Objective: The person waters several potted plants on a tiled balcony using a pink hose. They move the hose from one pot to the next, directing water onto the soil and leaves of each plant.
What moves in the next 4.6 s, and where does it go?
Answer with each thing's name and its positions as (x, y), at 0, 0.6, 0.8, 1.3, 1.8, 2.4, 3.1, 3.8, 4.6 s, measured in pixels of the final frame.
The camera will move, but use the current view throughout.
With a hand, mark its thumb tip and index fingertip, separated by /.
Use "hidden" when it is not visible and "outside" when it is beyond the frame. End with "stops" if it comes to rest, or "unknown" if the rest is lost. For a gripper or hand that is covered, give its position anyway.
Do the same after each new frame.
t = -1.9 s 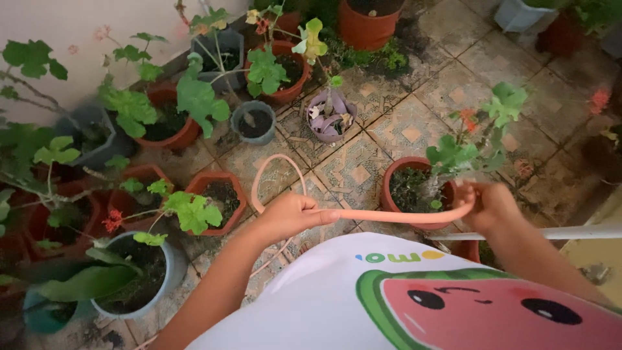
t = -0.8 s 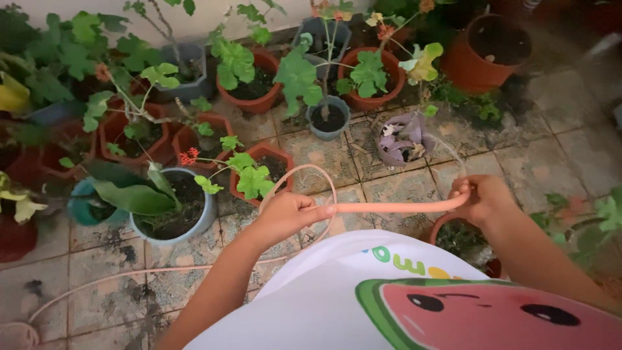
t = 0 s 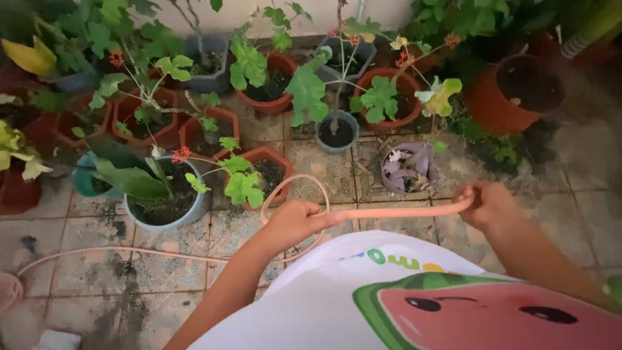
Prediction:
pink garden hose: (384, 213) (402, 201) (405, 199) (406, 199) (407, 199) (387, 206) (349, 210) (330, 213) (330, 208)
left hand: (346, 215)/(303, 220) (377, 198)/(339, 210) (382, 198)/(342, 207) (388, 199)/(350, 212) (389, 199)/(351, 213) (358, 212)/(317, 226) (303, 232)/(264, 253) (283, 243)/(246, 271) (286, 237)/(253, 265)
right hand: (471, 192)/(467, 180) (475, 186)/(479, 178) (479, 183)/(472, 175) (476, 187)/(478, 181) (478, 185)/(475, 180) (465, 192)/(467, 185) (423, 165)/(426, 161) (395, 159)/(392, 154) (392, 153)/(393, 146)

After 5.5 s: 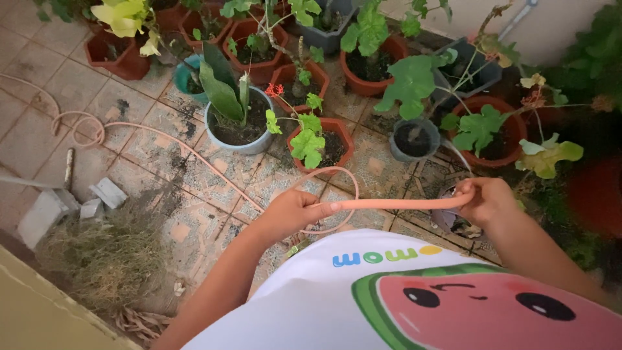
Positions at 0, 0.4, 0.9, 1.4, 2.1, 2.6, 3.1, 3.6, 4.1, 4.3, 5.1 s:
pink garden hose: (384, 204) (383, 200) (373, 195) (353, 193) (335, 193) (313, 190) (270, 197) (251, 188) (240, 159) (223, 143) (187, 124)
left hand: (340, 206)/(298, 212) (339, 199)/(298, 205) (325, 192)/(284, 196) (300, 190)/(264, 199) (275, 189)/(239, 196) (248, 190)/(214, 201) (199, 209)/(181, 228) (171, 202)/(158, 223) (150, 156)/(124, 177) (129, 131)/(99, 152) (88, 97)/(61, 109)
right hand: (470, 185)/(466, 178) (472, 186)/(471, 180) (461, 184)/(455, 174) (447, 181)/(449, 178) (438, 179)/(439, 172) (415, 169)/(417, 164) (353, 168)/(358, 167) (341, 160)/(339, 162) (337, 147)/(342, 143) (318, 136)/(314, 129) (291, 133)/(293, 129)

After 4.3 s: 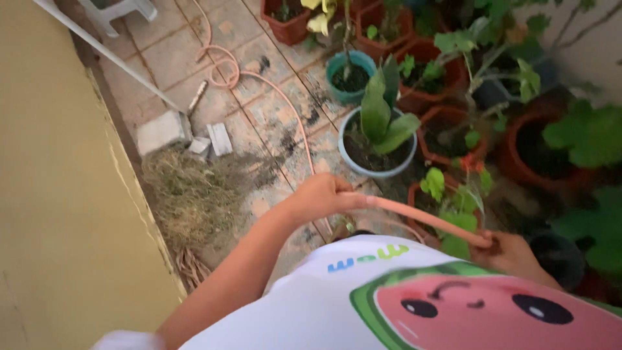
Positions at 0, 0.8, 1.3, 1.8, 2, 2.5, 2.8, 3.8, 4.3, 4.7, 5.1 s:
pink garden hose: (403, 209) (379, 171) (313, 131) (281, 103) (285, 98) (308, 93) (310, 93) (289, 74) (290, 73) (276, 57) (286, 73)
left hand: (375, 201)/(333, 204) (339, 131)/(305, 129) (256, 80)/(229, 74) (222, 59)/(203, 67) (225, 51)/(206, 60) (249, 39)/(229, 49) (252, 32)/(229, 44) (235, 20)/(217, 31) (233, 19)/(216, 29) (216, 3)/(198, 14) (228, 18)/(210, 29)
right hand: (483, 234)/(480, 222) (461, 219)/(468, 218) (402, 187)/(406, 189) (368, 144)/(368, 141) (374, 135)/(375, 134) (393, 140)/(393, 138) (389, 144)/(388, 142) (369, 125)/(370, 124) (372, 122)/(372, 121) (357, 89)/(360, 89) (372, 116)/(373, 116)

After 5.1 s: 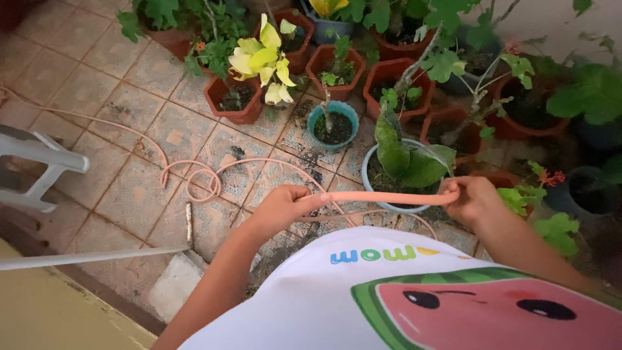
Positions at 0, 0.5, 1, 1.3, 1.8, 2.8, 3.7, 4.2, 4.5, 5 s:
pink garden hose: (369, 196) (389, 205) (400, 204) (403, 204) (404, 201) (405, 194) (413, 186) (419, 192) (420, 187) (381, 166)
left hand: (325, 196)/(305, 215) (349, 205)/(325, 222) (363, 205)/(335, 220) (367, 204)/(332, 216) (367, 203)/(331, 213) (369, 196)/(332, 207) (383, 188)/(346, 202) (392, 198)/(360, 217) (388, 191)/(356, 207) (335, 159)/(302, 171)
right hand: (449, 181)/(453, 182) (470, 199)/(469, 197) (493, 195)/(497, 189) (499, 198)/(501, 193) (502, 194)/(508, 188) (501, 185)/(507, 181) (503, 175)/(511, 172) (504, 175)/(512, 174) (505, 173)/(511, 170) (470, 161)/(477, 159)

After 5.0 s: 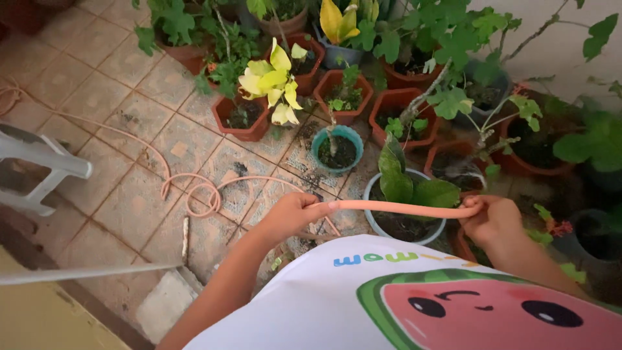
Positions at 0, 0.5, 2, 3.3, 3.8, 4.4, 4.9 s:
pink garden hose: (384, 206) (303, 172) (238, 158) (264, 122) (255, 92) (199, 41) outside
left hand: (337, 203)/(302, 214) (241, 170)/(227, 187) (161, 164)/(148, 182) (205, 109)/(195, 124) (196, 63)/(181, 78) (140, 6)/(114, 12) outside
right hand: (477, 204)/(483, 203) (389, 167)/(396, 163) (330, 139)/(333, 138) (337, 116)/(339, 113) (335, 98)/(337, 96) (290, 52)/(292, 51) (198, 9)/(196, 6)

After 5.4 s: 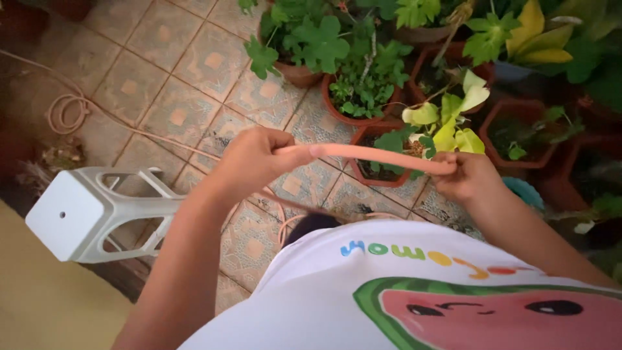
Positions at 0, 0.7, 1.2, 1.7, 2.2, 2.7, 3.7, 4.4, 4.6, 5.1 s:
pink garden hose: (367, 153) (308, 128) (226, 106) (242, 99) (260, 73) (231, 13) outside outside outside outside
left hand: (319, 158)/(288, 177) (235, 98)/(184, 91) (131, 66)/(88, 61) (160, 55)/(129, 48) (185, 10)/outside outside outside outside outside outside
right hand: (445, 158)/(452, 159) (404, 159)/(415, 159) (328, 150)/(336, 145) (353, 141)/(355, 142) (357, 118)/(356, 118) (316, 88)/(314, 88) (198, 68)/(187, 65) (97, 18)/(87, 16) outside outside

